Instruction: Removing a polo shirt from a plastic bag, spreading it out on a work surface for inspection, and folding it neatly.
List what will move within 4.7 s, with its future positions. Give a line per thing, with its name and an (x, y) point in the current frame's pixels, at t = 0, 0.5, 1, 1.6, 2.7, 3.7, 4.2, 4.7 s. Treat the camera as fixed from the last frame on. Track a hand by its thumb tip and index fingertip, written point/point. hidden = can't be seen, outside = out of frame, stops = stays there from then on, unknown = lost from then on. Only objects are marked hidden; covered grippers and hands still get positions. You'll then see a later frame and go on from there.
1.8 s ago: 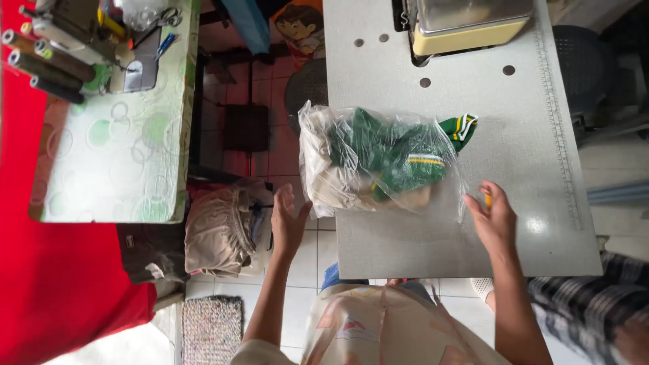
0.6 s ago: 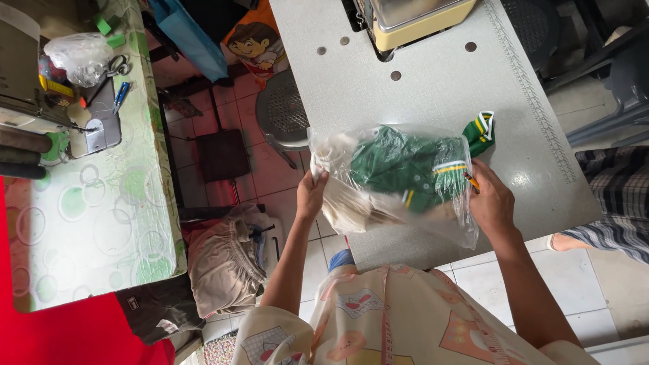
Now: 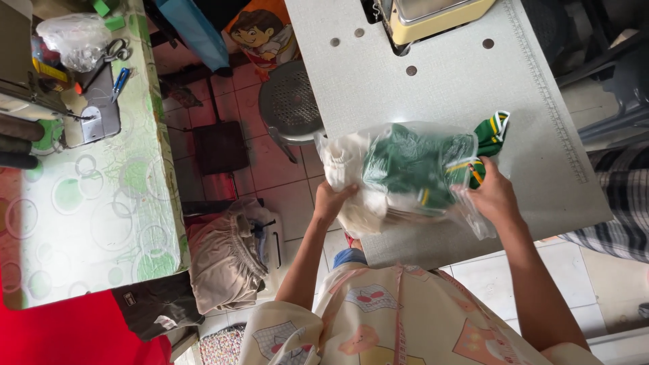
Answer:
green polo shirt: (428, 165) (456, 158) (461, 156) (461, 157) (461, 154) hidden hidden hidden
clear plastic bag with beige clothes: (380, 180) (371, 192) (374, 196) (397, 198) (241, 269) (88, 227) (73, 228) (69, 244)
yellow pencil: (476, 175) (531, 165) (513, 164) (501, 173) (527, 210) (171, 165) (182, 128) (137, 180)
left hand: (362, 187)/(350, 182) (330, 196)/(329, 192) (343, 207)/(337, 199) (410, 213)/(383, 188) (242, 290)/(220, 271) (71, 252)/(56, 245) (133, 227)/(118, 235) (144, 228)/(144, 229)
right hand: (453, 187)/(478, 159) (497, 166)/(509, 157) (490, 174)/(500, 162) (479, 179)/(486, 171) (483, 167)/(484, 157) (150, 173)/(144, 165) (182, 145)/(180, 143) (124, 198)/(128, 192)

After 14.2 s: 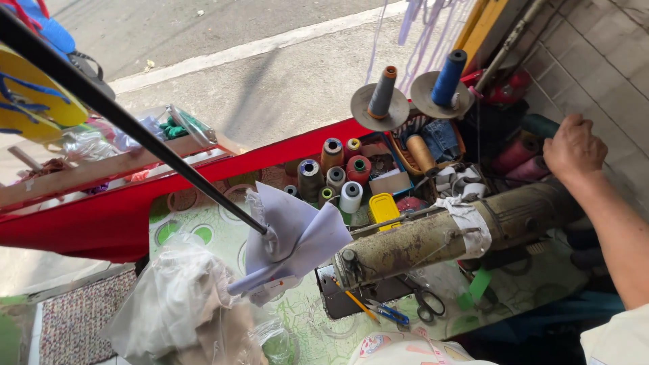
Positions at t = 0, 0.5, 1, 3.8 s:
dark green thread spool: (542, 127) (542, 223) (402, 348) (319, 348)
right hand: (553, 134)/(573, 125) (579, 243)/(589, 238) (431, 353)/(430, 331) (445, 334)/(436, 317)

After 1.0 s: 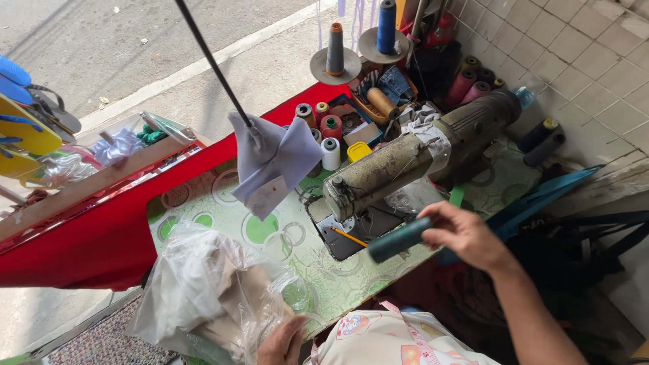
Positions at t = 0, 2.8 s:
dark green thread spool: (402, 239) (336, 281)
left hand: (306, 331)/(305, 319) (333, 284)/(337, 274)

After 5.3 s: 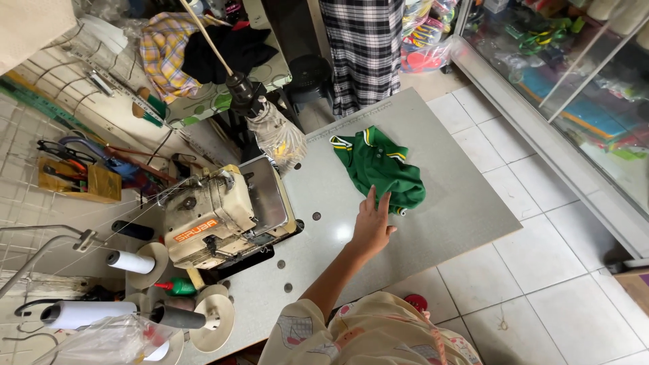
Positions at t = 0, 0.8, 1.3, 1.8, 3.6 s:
green polo shirt: (381, 169) (391, 199) (398, 218) stops
left hand: (393, 228)/(388, 194) (410, 234)/(412, 230) (418, 250)/(418, 250) (415, 261)/(419, 250) (396, 262)/(394, 253)

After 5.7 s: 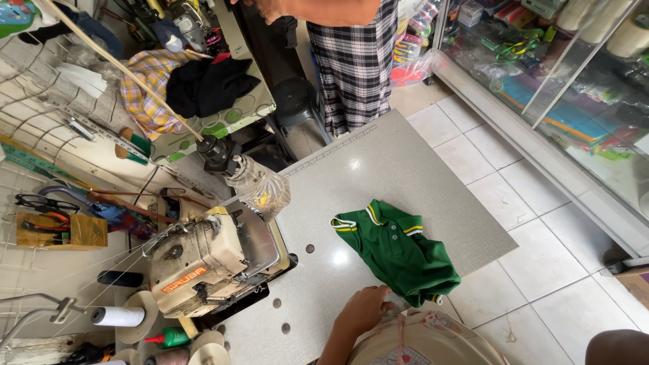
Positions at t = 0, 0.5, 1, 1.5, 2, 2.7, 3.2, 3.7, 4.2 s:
green polo shirt: (400, 251) (400, 251) (400, 251) (400, 251) (396, 257) (414, 271) (416, 254) (428, 228) (441, 204)
left hand: (392, 306)/(391, 296) (391, 306)/(389, 297) (389, 306)/(388, 297) (360, 302)/(360, 291) (385, 231)/(382, 207) (377, 248)/(365, 250) (390, 230)/(388, 232) (416, 219)/(408, 218) (399, 224)/(394, 221)

